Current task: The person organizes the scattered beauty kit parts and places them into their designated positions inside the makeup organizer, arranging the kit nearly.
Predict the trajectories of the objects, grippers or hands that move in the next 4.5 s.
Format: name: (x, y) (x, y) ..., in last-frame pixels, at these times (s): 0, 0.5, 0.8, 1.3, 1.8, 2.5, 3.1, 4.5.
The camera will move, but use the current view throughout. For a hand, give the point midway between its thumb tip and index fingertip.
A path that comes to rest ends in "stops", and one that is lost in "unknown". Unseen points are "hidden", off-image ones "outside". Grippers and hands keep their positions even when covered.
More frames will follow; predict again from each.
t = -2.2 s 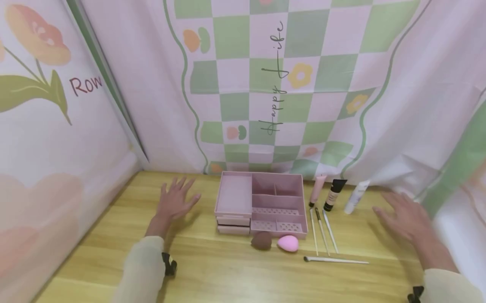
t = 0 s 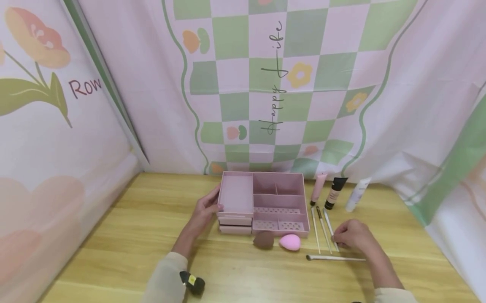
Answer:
slim white makeup brush: (331, 230) (331, 231) (331, 231) (332, 230) (333, 227) (330, 226) (321, 213) (298, 200)
right hand: (344, 238) (344, 238) (344, 239) (344, 240) (343, 238) (342, 231) (334, 222) (308, 207)

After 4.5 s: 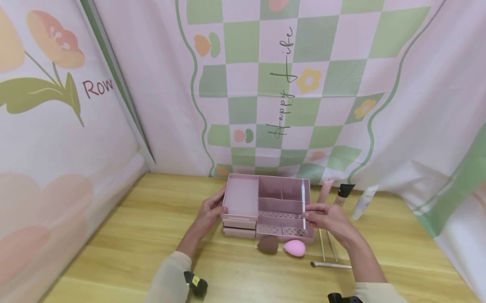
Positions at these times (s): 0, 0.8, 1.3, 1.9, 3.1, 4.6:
slim white makeup brush: (304, 205) (288, 199) (281, 197) (272, 195) (251, 191) (238, 194)
right hand: (314, 212) (299, 207) (291, 205) (283, 202) (261, 198) (247, 201)

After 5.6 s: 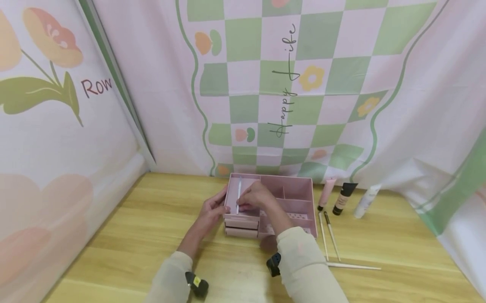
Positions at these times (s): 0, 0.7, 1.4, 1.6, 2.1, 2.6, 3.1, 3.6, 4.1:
right hand: (248, 203) (250, 198) (254, 194) (259, 195) (270, 197) (286, 202) (306, 204) (329, 208) (341, 219)

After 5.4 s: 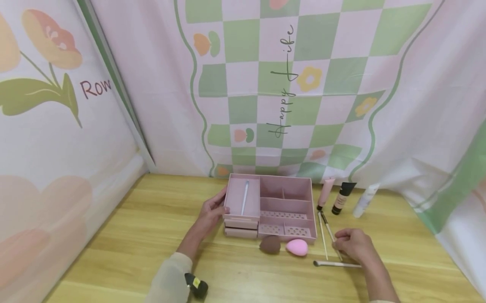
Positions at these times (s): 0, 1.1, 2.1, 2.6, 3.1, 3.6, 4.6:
cream makeup brush with dark metal tip: (331, 236) (333, 235) (332, 231) (330, 231) (327, 225) (323, 220) (309, 215)
right hand: (344, 240) (343, 240) (344, 238) (340, 236) (339, 232) (335, 230) (321, 224)

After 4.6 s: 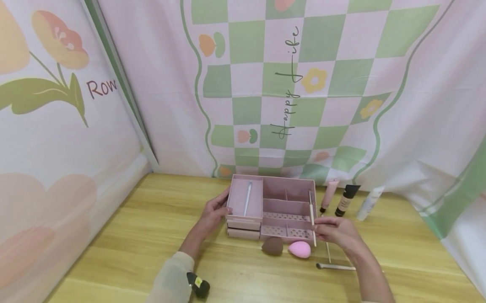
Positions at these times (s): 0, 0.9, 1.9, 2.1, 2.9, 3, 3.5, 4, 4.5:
cream makeup brush with dark metal tip: (312, 218) (297, 213) (280, 207) (276, 203) (268, 198) (266, 197) (260, 195) stops
right hand: (324, 226) (308, 221) (290, 213) (287, 210) (277, 204) (276, 203) (272, 202) (269, 201) (267, 201)

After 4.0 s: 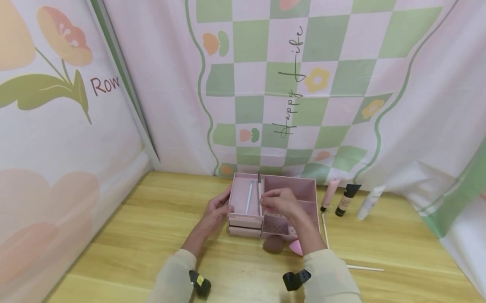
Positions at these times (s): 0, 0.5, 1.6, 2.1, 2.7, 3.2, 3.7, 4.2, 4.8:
right hand: (271, 199) (268, 199) (268, 200) (267, 200) (268, 198) (273, 198) (280, 203) (292, 204) (312, 205)

